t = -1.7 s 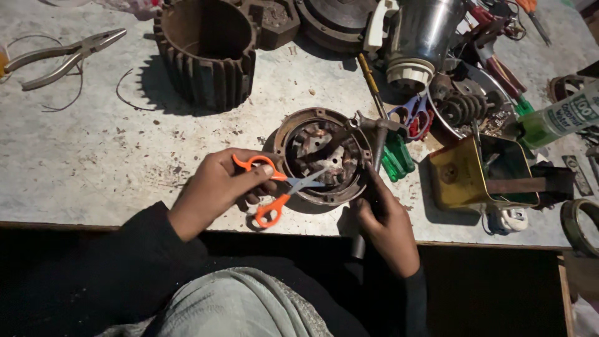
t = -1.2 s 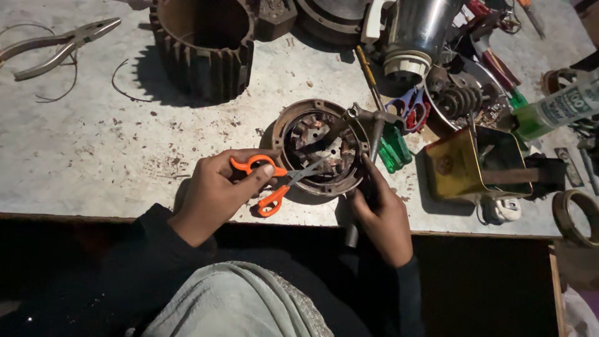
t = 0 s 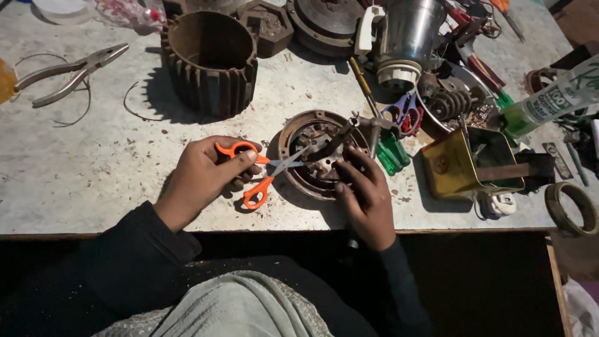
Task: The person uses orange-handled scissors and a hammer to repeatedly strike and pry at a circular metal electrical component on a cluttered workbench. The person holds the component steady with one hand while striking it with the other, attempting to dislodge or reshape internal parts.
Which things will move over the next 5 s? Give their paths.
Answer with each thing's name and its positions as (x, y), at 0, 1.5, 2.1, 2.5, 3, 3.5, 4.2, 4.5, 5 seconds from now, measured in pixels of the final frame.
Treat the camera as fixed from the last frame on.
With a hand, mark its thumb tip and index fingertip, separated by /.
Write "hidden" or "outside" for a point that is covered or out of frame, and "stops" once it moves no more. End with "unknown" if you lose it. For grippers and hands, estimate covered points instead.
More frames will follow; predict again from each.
orange-handled scissors: (267, 168) (256, 168) (272, 176) (275, 178) (276, 176) (276, 177) (275, 176) (279, 176) (279, 173)
left hand: (251, 156)/(254, 152) (242, 194)/(257, 167) (252, 210)/(276, 186) (257, 210)/(275, 188) (261, 210)/(278, 188) (258, 210)/(279, 190) (253, 207)/(280, 188) (259, 205)/(282, 191) (250, 202)/(278, 186)

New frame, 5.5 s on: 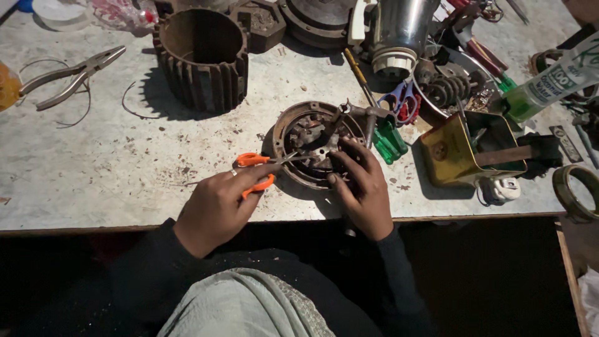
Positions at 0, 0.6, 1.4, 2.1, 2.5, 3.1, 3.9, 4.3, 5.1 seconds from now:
orange-handled scissors: (268, 166) (276, 166) (282, 156) (271, 164) (272, 158) (272, 150) (263, 147) (268, 155) (262, 142)
left hand: (257, 192)/(272, 163) (271, 196)/(287, 166) (291, 157)/(283, 153) (275, 172)/(277, 158) (278, 164)/(283, 155) (283, 141)/(279, 142) (264, 146)/(262, 138) (259, 165)/(270, 146) (258, 137)/(261, 137)

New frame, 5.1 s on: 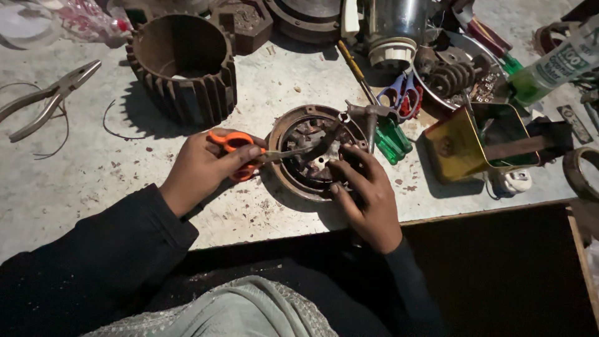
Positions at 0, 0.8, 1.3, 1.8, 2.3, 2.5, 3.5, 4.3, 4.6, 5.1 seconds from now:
claw hammer: (371, 143) (371, 143) (371, 143) (371, 143) (377, 158) (400, 161) (347, 191) (338, 189) (402, 190) (362, 191)
left hand: (253, 151)/(256, 149) (257, 167)/(263, 157) (263, 165)/(267, 158) (264, 177)/(270, 162) (260, 172)/(265, 157) (261, 172)/(266, 159) (260, 168)/(260, 154) stops
right hand: (335, 189)/(336, 163) (335, 190)/(336, 165) (337, 192)/(337, 165) (331, 203)/(356, 156) (386, 208)/(402, 172) (404, 215)/(416, 182) (350, 258)/(376, 210) (347, 241)/(355, 210) (386, 254)/(413, 211) (361, 251)/(366, 209)

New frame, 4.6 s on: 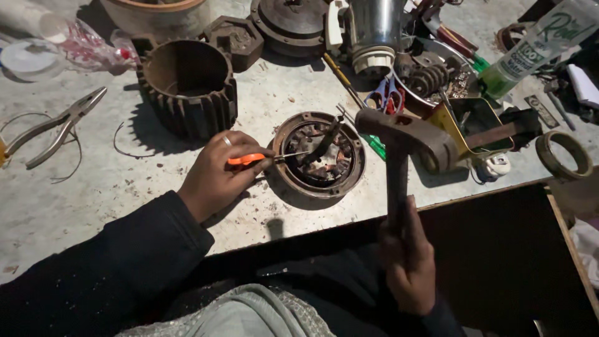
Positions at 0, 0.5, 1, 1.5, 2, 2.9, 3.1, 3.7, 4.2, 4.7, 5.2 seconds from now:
claw hammer: (398, 178) (362, 182) (340, 184) (340, 182) (338, 182) (370, 183) (362, 189) (421, 183) (370, 170) (361, 174) (368, 184)
left hand: (265, 168)/(264, 156) (266, 167)/(267, 156) (266, 167)/(267, 155) (264, 166)/(265, 154) (258, 168)/(262, 152) (256, 153)/(259, 153) (257, 147)/(260, 153) (265, 162)/(264, 155) (258, 168)/(265, 153) (259, 163)/(261, 150) (251, 147)/(254, 149)
right hand: (390, 237)/(409, 195) (367, 237)/(368, 197) (357, 239)/(353, 193) (354, 230)/(351, 189) (358, 232)/(353, 193) (380, 233)/(387, 201) (372, 236)/(378, 203) (420, 244)/(434, 203) (392, 239)/(391, 194) (379, 231)/(380, 190) (378, 233)/(383, 201)

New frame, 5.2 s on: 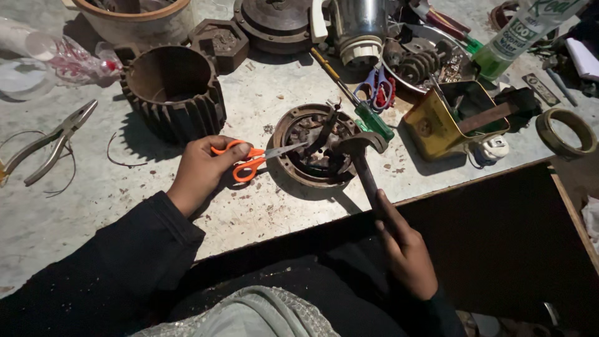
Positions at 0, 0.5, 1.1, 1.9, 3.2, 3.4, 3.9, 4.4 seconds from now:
left hand: (243, 150)/(247, 151) (237, 146)/(242, 149) (241, 168)/(243, 155) (248, 162)/(235, 156) (243, 168)/(238, 165) (246, 167)/(244, 162) (247, 169)/(248, 154) (243, 155)/(242, 148)
right hand: (379, 227)/(382, 193) (370, 228)/(374, 196) (368, 226)/(373, 194) stops

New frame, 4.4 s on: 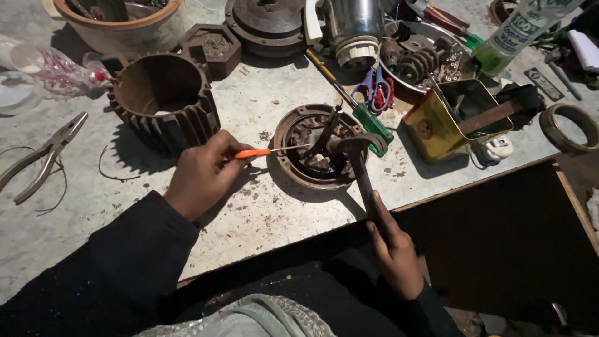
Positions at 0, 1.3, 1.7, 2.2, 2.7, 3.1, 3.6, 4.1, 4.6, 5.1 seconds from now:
left hand: (241, 160)/(239, 153) (232, 158)/(225, 151) (236, 166)/(234, 152) (238, 171)/(238, 157) (240, 161)/(238, 153) (237, 157)/(239, 148) (250, 153)/(239, 151) (242, 173)/(250, 151) (251, 149)/(242, 148) (244, 139)/(242, 135)

